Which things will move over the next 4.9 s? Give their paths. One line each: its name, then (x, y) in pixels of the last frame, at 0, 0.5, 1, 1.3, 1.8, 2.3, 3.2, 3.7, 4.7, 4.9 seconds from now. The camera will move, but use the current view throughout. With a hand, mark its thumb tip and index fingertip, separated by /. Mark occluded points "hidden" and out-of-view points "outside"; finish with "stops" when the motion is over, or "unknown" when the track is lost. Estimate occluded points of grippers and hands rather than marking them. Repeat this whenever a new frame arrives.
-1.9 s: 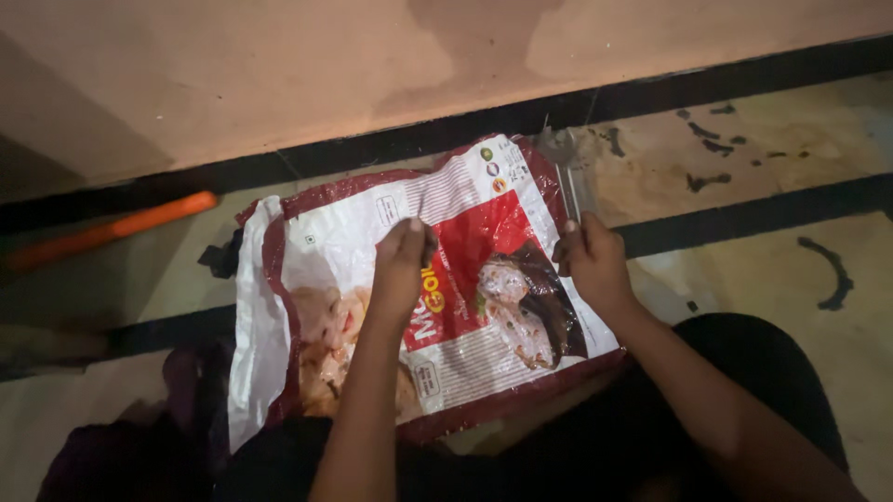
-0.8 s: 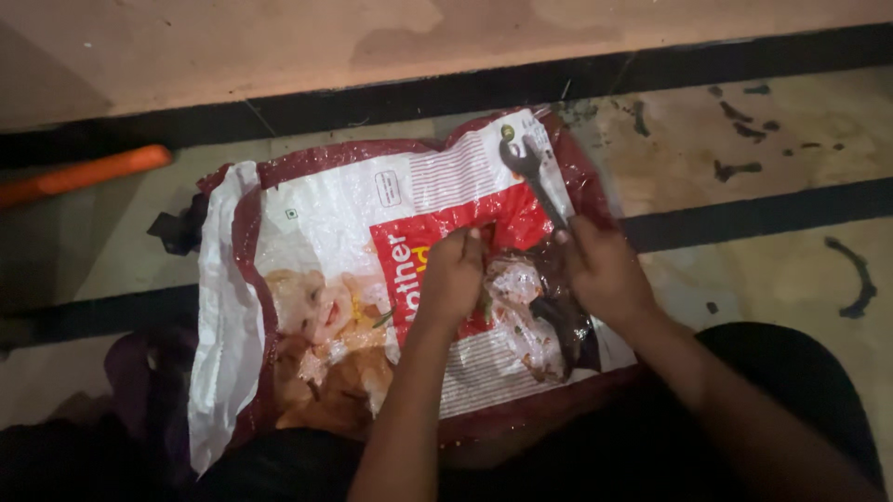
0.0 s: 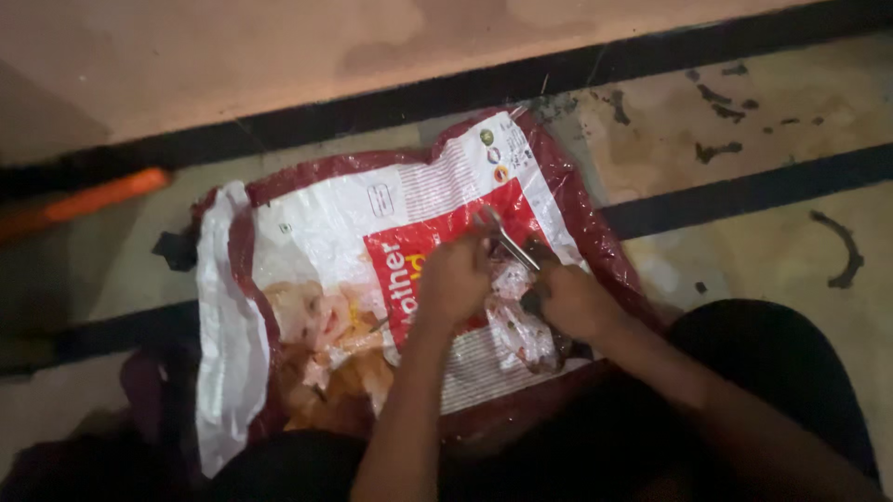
silver open-ended wrench: (525, 259) (519, 264) (606, 173) (592, 182) (563, 205) (590, 185) (596, 178) (608, 192) (566, 203) (530, 249)
dark metal ring with tabs: (487, 257) (488, 266) (470, 235) (489, 252) (500, 258) (481, 231) (463, 242) (488, 244) (484, 252) (488, 256)
left hand: (485, 243)/(488, 230) (486, 265)/(490, 248) (441, 229)/(455, 244) (472, 247)/(476, 247) (494, 256)/(488, 263) (471, 237)/(485, 240) (445, 222)/(461, 237) (489, 237)/(499, 247) stops
right hand: (544, 274)/(537, 247) (535, 294)/(534, 292) (600, 192)/(591, 211) (593, 199)/(588, 214) (578, 234)/(574, 234) (587, 198)/(593, 212) (595, 196)/(587, 216) (603, 210)/(589, 211) (564, 256)/(550, 237) (535, 266)/(533, 264)

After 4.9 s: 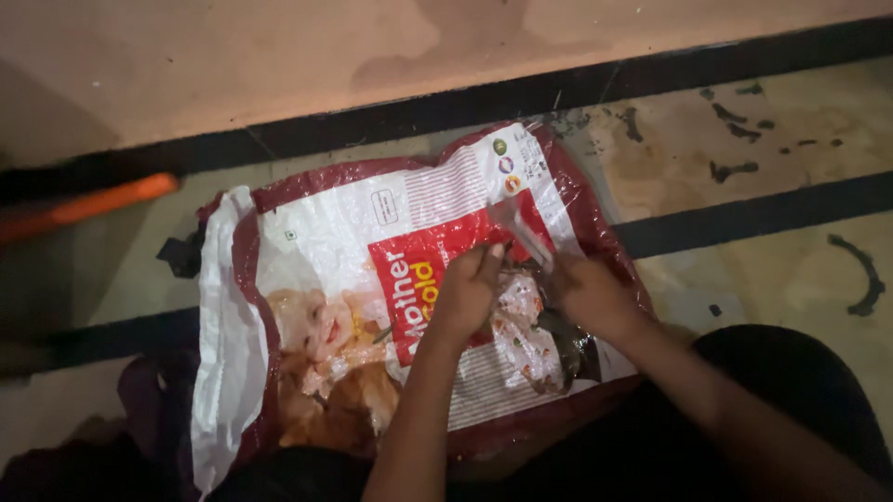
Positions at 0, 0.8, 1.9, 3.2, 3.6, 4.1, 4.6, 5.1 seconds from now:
silver open-ended wrench: (541, 255) (550, 268) (563, 229) (522, 261) (528, 266) (543, 258) (535, 296) (527, 260)
dark metal ring with tabs: (498, 261) (513, 273) (478, 270) stops
left hand: (498, 242)/(510, 256) (525, 263)/(518, 282) (460, 251)/(471, 288) (460, 261)/(483, 289) (466, 267)/(489, 300) (470, 267)/(488, 303) (469, 266)/(491, 292) (467, 262)/(484, 292)
right hand: (546, 274)/(544, 271) (562, 313)/(575, 297) (566, 249)/(576, 251) (553, 293)/(558, 288) (552, 301)/(560, 295) (567, 291)/(569, 274) (547, 301)/(542, 283) (562, 294)/(563, 275)

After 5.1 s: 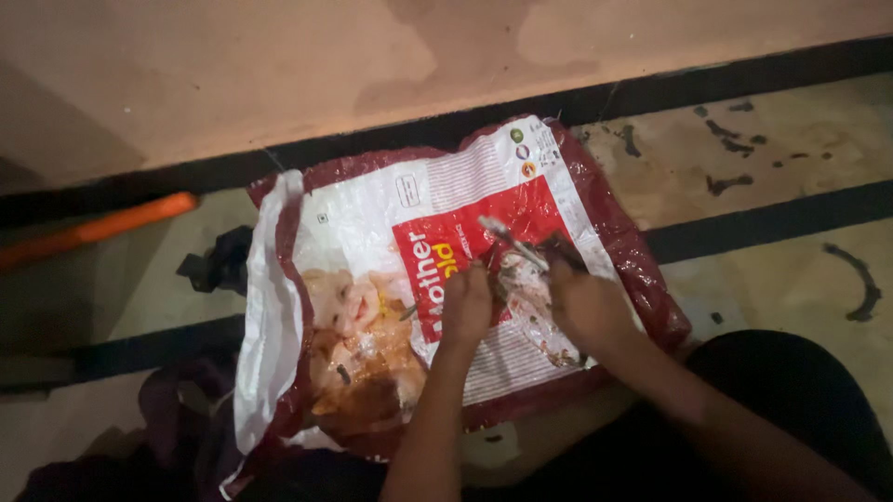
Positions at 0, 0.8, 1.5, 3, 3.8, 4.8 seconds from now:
silver open-ended wrench: (534, 259) (521, 260) (529, 264) (533, 262) (533, 263) (556, 232)
left hand: (478, 263)/(495, 292) (485, 259)/(504, 280) (495, 259)/(504, 289) (496, 257)/(508, 275) (493, 259)/(496, 281) (470, 247)/(485, 280)
right hand: (569, 290)/(569, 272) (551, 283)/(550, 267) (553, 284)/(551, 271) (554, 283)/(558, 274) (558, 280)/(563, 277) (575, 267)/(577, 253)

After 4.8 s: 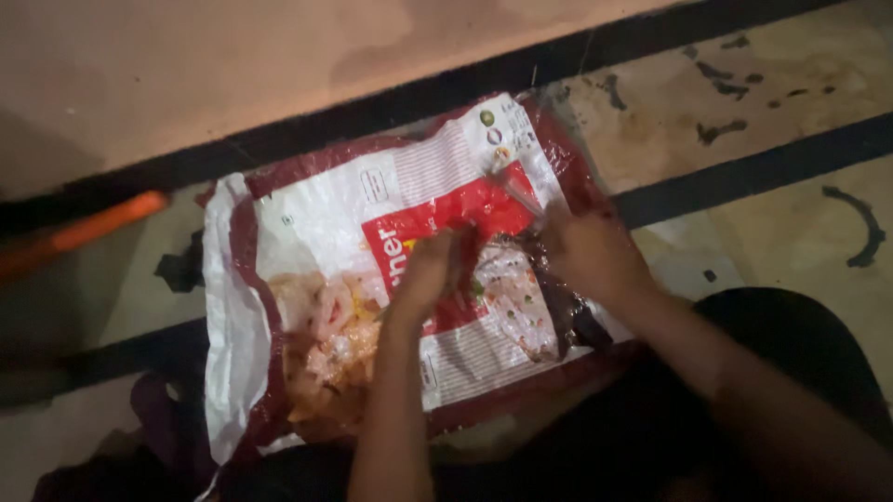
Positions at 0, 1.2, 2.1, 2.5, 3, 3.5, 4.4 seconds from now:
silver open-ended wrench: (537, 211) (547, 224) (534, 225) (522, 228) (514, 258) (514, 258) (494, 255)
dark metal ring with tabs: (463, 259) (399, 268) (439, 257) (439, 255) (439, 256) (433, 265) (438, 257)
left hand: (446, 231)/(464, 266) (448, 259)/(429, 264) (418, 227)/(413, 229) (431, 227)/(427, 221) (427, 225)/(424, 223) (421, 232)/(417, 228) (473, 273)/(418, 216)
right hand: (556, 247)/(559, 232) (547, 240)/(540, 245) (537, 246)/(535, 255) (531, 241)/(530, 227) (556, 408)/(529, 395) (553, 429)/(528, 414) (509, 269)/(523, 245)

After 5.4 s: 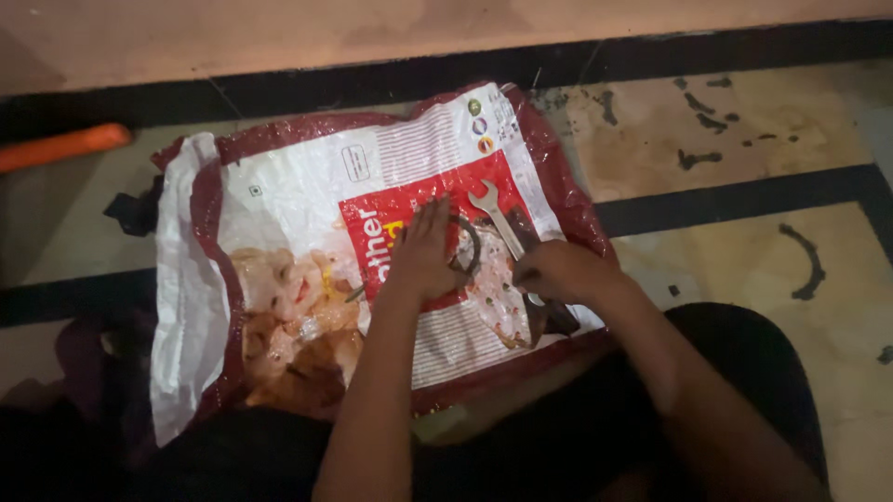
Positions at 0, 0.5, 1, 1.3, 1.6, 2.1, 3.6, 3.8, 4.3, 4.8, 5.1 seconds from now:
dark metal ring with tabs: (446, 251) (451, 249) (457, 245) (464, 246) (459, 245) (459, 245) (459, 256) (461, 256) (460, 257) (458, 260) (464, 255)
small black sandpaper piece: (561, 321) (565, 310) (522, 277) (525, 237) (521, 220) (501, 238) (494, 252) stops
left hand: (469, 281)/(442, 194) (469, 278)/(449, 200) (475, 279)/(460, 200) (481, 244)/(469, 177) (523, 239)/(519, 217) (485, 242)/(495, 231) (477, 292)/(477, 226) (477, 280)/(479, 224) (477, 279)/(478, 226) (483, 263)/(480, 221) (476, 289)/(475, 230)
right hand: (527, 290)/(523, 285) (576, 322)/(584, 297) (517, 298)/(512, 286) (519, 255)/(511, 234) (531, 228)/(535, 206) (511, 251)/(507, 237) (501, 270)/(495, 260) (503, 277)/(497, 263) (505, 277)/(499, 269) (505, 271)/(496, 263) (504, 270)/(500, 261)

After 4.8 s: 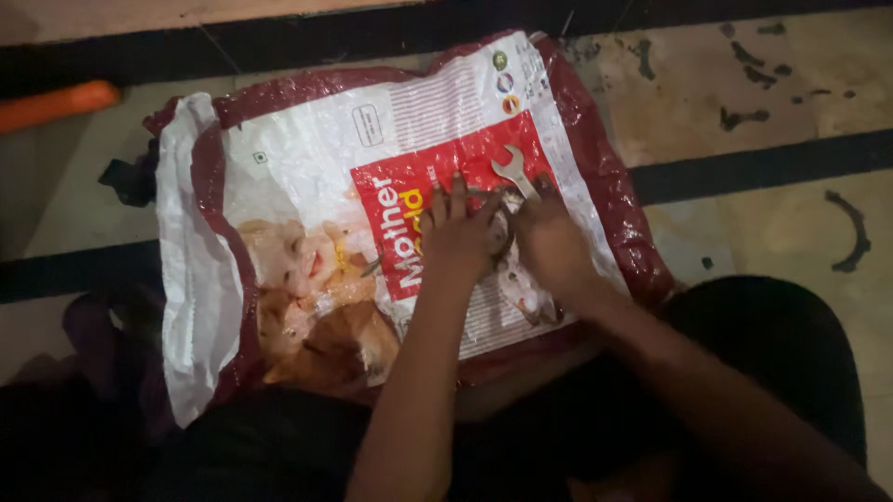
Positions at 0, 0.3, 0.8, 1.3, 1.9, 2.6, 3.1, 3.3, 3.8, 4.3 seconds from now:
small black sandpaper piece: (518, 215) (519, 214) (536, 211) (554, 209) (515, 227) (519, 211) (519, 215) (521, 234) (527, 246) (526, 251)
left hand: (501, 230)/(499, 184) (493, 257)/(493, 194) (496, 243)/(495, 187) (491, 254)/(496, 191) (500, 224)/(498, 186) (490, 260)/(492, 199) (491, 239)/(487, 202) (498, 249)/(499, 194) (504, 237)/(497, 191) (503, 249)/(492, 194)
right hand: (526, 238)/(516, 230) (525, 238)/(520, 228) (524, 250)/(505, 246) (536, 216)/(540, 207) (511, 236)/(515, 225) (520, 221)/(523, 220) (516, 226)/(519, 226) (517, 233)/(524, 228) (520, 237)/(522, 232) (518, 245)/(516, 238)

